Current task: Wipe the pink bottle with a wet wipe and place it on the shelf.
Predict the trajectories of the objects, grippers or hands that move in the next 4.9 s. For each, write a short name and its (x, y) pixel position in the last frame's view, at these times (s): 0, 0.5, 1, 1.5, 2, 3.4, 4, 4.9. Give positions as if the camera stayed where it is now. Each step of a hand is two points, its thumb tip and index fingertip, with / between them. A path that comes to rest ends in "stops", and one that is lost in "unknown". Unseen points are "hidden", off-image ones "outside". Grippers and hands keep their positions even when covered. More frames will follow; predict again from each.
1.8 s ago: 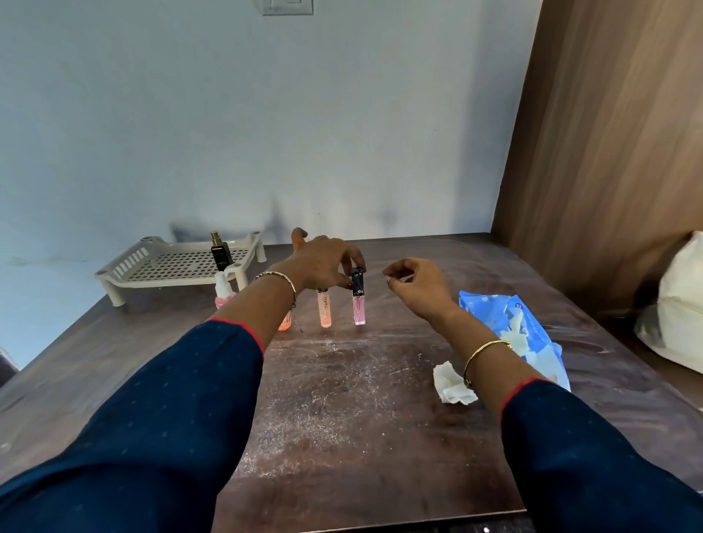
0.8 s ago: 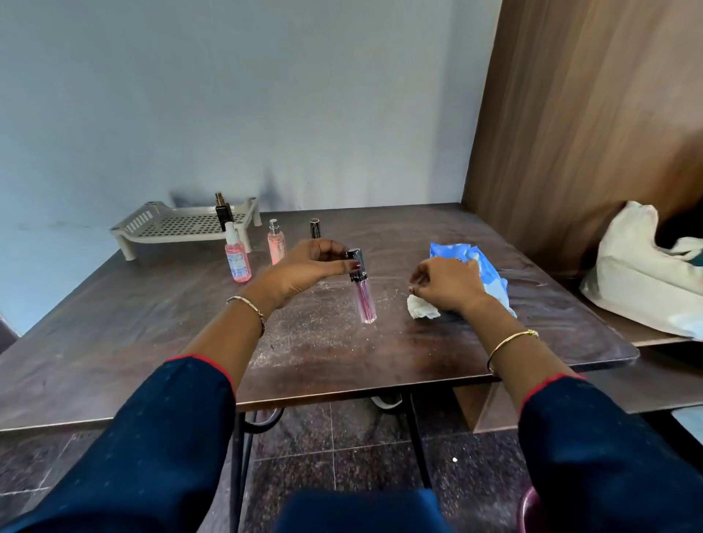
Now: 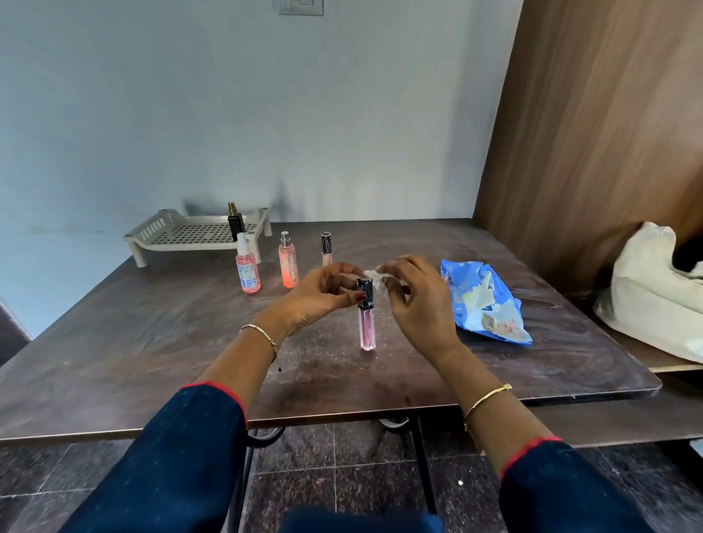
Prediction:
crumpled white wet wipe: (378, 279) (373, 281) (357, 327) (362, 291) (356, 309) (363, 298) (370, 316) (370, 343)
left hand: (362, 300)/(367, 278) (377, 313)/(375, 275) (347, 286)/(368, 271) (343, 276)/(370, 273) (364, 274)/(366, 277) (368, 279)/(366, 282) (365, 278)/(362, 281) (363, 283)/(362, 284)
right hand: (393, 280)/(383, 269) (387, 288)/(382, 280) (372, 338)/(361, 330) (373, 297)/(364, 288) (376, 314)/(363, 305) (380, 305)/(369, 300) (387, 322)/(375, 312) (378, 340)/(372, 338)

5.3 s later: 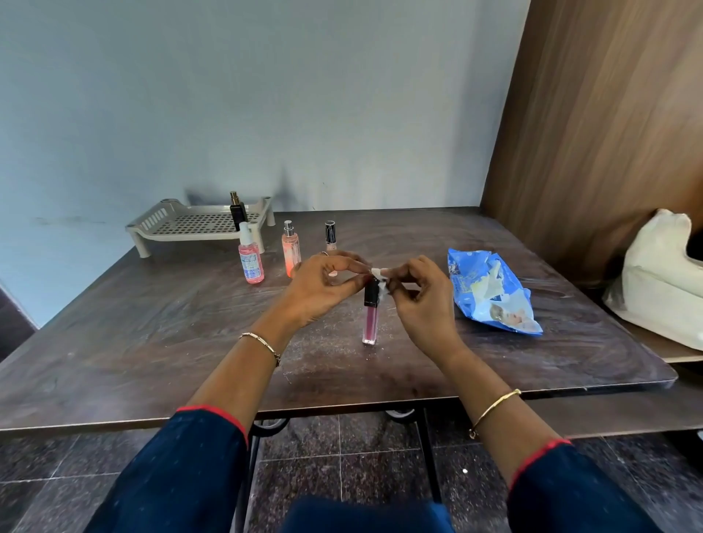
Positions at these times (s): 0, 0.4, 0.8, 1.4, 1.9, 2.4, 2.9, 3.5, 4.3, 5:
pink lip gloss bottle with black cap: (370, 310) (361, 308) (362, 311) (361, 311) (359, 308) (359, 305) (360, 304) (351, 307) (350, 308) (353, 313)
crumpled white wet wipe: (380, 279) (358, 324) (364, 287) (358, 319) (356, 319) (354, 304) (356, 346) (350, 346) (360, 319) (359, 311)
left hand: (367, 280)/(373, 274) (354, 278)/(361, 271) (357, 275)/(362, 274) (358, 275)/(363, 274) (359, 279)/(356, 272) (361, 275)/(359, 267) (362, 276)/(364, 268) (352, 271)/(353, 268) (347, 274)/(349, 271) (357, 285)/(358, 281)
right hand: (393, 283)/(390, 280) (372, 326)/(366, 323) (375, 289)/(370, 288) (376, 321)/(368, 319) (376, 325)/(367, 321) (373, 307)/(364, 301) (379, 351)/(365, 346) (365, 347)/(356, 343) (361, 320)/(358, 309) (359, 312)/(371, 301)

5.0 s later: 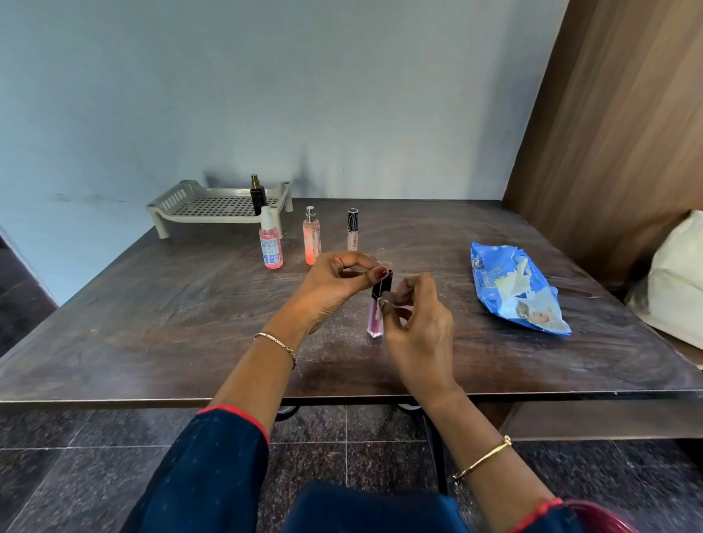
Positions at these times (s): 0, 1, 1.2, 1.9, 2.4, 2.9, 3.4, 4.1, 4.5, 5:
pink lip gloss bottle with black cap: (378, 303) (378, 307) (378, 306) (377, 301) (365, 300) (346, 281) (354, 281) stops
crumpled white wet wipe: (386, 301) (400, 301) (396, 283) (381, 304) (373, 333) (379, 247) (355, 255) (352, 245) (353, 265) (352, 244)
left hand: (383, 275)/(384, 271) (380, 282)/(381, 273) (383, 279)/(383, 274) (379, 272)/(378, 269) (364, 275)/(357, 266) (346, 250)/(356, 236) (348, 245)/(359, 240) (351, 251)/(360, 246) (356, 252)/(363, 246) (347, 250)/(360, 245)
right hand: (385, 302)/(399, 292) (401, 298)/(428, 293) (392, 289)/(405, 274) (381, 305)/(385, 304) (377, 328)/(377, 329) (382, 245)/(387, 236) (366, 265)/(353, 255) (357, 255)/(352, 245) (362, 283)/(354, 264) (363, 246)/(351, 238)

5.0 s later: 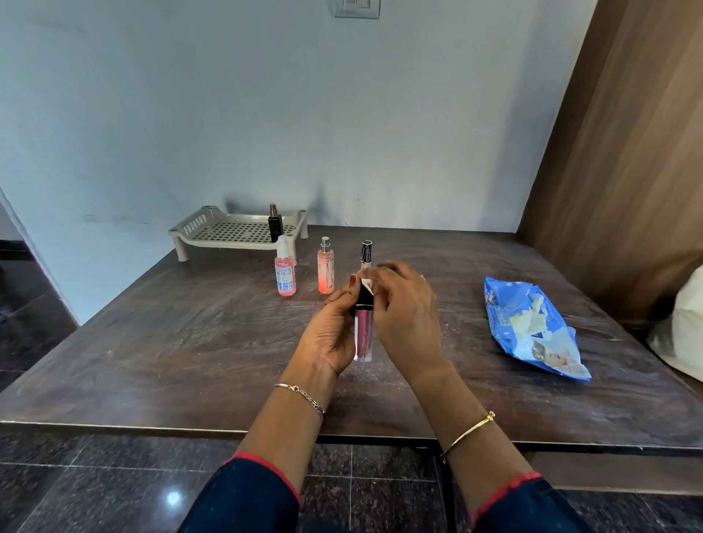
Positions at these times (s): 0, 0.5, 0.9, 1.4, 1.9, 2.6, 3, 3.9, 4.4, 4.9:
pink lip gloss bottle with black cap: (364, 319) (359, 328) (361, 324) (365, 327) (357, 316) (356, 312) (365, 320) (355, 308) (354, 314) (342, 315)
crumpled white wet wipe: (366, 279) (370, 283) (359, 316) (365, 328) (366, 334) (365, 324) (363, 301) (366, 340) (351, 301) (351, 341)
left hand: (360, 284)/(374, 281) (355, 293)/(368, 288) (352, 289)/(363, 288) (361, 293)/(370, 290) (351, 287)/(359, 284) (354, 274)/(363, 273) (359, 274)/(390, 273) (344, 278)/(365, 265) (344, 286)/(372, 277) (334, 286)/(356, 271)
right hand: (377, 282)/(365, 273) (385, 284)/(368, 273) (370, 337)/(357, 319) (371, 335)/(362, 318) (373, 339)/(363, 323) (375, 342)/(361, 323) (373, 304)/(361, 291) (378, 343)/(362, 335) (356, 301)/(346, 295) (364, 348)/(347, 338)

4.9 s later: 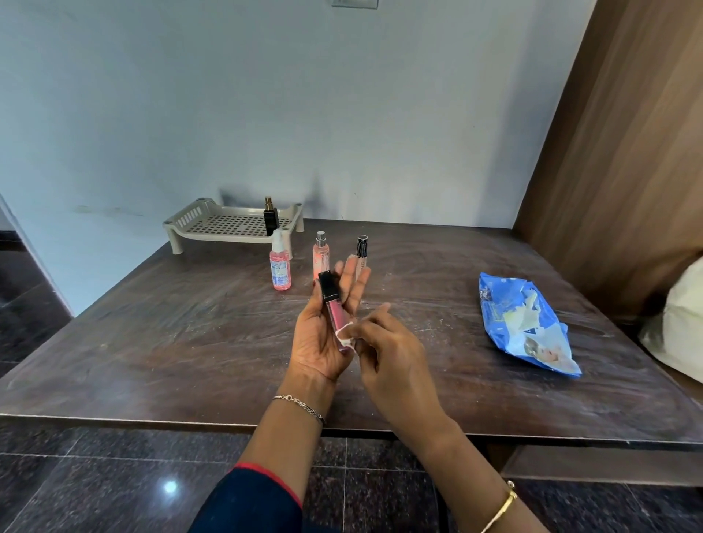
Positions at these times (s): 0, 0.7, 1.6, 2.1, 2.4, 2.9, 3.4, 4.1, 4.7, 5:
pink lip gloss bottle with black cap: (336, 310) (341, 316) (344, 308) (342, 321) (353, 334) (354, 329) (358, 332) (360, 312) (351, 309) (335, 300)
crumpled white wet wipe: (345, 335) (340, 305) (360, 271) (348, 297) (368, 323) (354, 304) (361, 316) (409, 315) (351, 288) (347, 333)
left hand: (328, 281)/(351, 266) (332, 286)/(356, 279) (334, 283)/(360, 318) (336, 285)/(353, 318) (348, 305)/(367, 328) (348, 291)/(366, 325) (355, 298)/(370, 325) (350, 275)/(381, 307) (347, 279)/(363, 278) (328, 272)/(342, 273)
right hand: (357, 342)/(341, 333) (351, 303)/(344, 297) (367, 273)/(363, 257) (358, 310)/(342, 288) (376, 327)/(365, 318) (367, 314)/(349, 292) (373, 318)/(360, 304) (398, 313)/(403, 298) (364, 292)/(348, 285) (360, 345)/(342, 337)

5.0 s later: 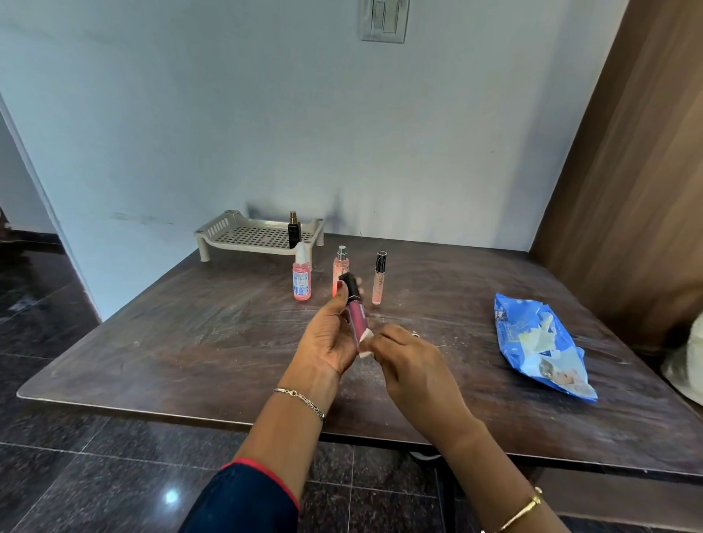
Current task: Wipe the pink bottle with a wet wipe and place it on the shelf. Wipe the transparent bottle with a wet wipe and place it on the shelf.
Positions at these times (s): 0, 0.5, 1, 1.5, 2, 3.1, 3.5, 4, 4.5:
pink lip gloss bottle with black cap: (355, 311) (279, 233) (268, 212) (273, 225) stops
crumpled white wet wipe: (366, 343) (351, 301) (311, 293) (309, 292) (320, 292) (387, 308) (407, 311) (413, 304) (392, 301)
slim transparent peach bottle with black cap: (379, 278) (379, 278) (379, 278) (379, 278) (379, 278) (379, 278) (380, 281) (390, 329) (389, 332)
left hand: (350, 284)/(362, 286) (279, 210)/(279, 209) (271, 200)/(271, 196) (275, 214)/(275, 210) (274, 205)/(267, 193) (381, 251)/(387, 250) (384, 252)/(384, 247) (382, 298)/(385, 291) (378, 298)/(379, 292)
right hand: (378, 355)/(361, 346) (353, 302)/(349, 290) (306, 292)/(304, 290) (305, 291)/(301, 289) (315, 292)/(311, 290) (380, 308)/(378, 305) (401, 308)/(402, 306) (412, 308)/(415, 296) (390, 315)/(387, 304)

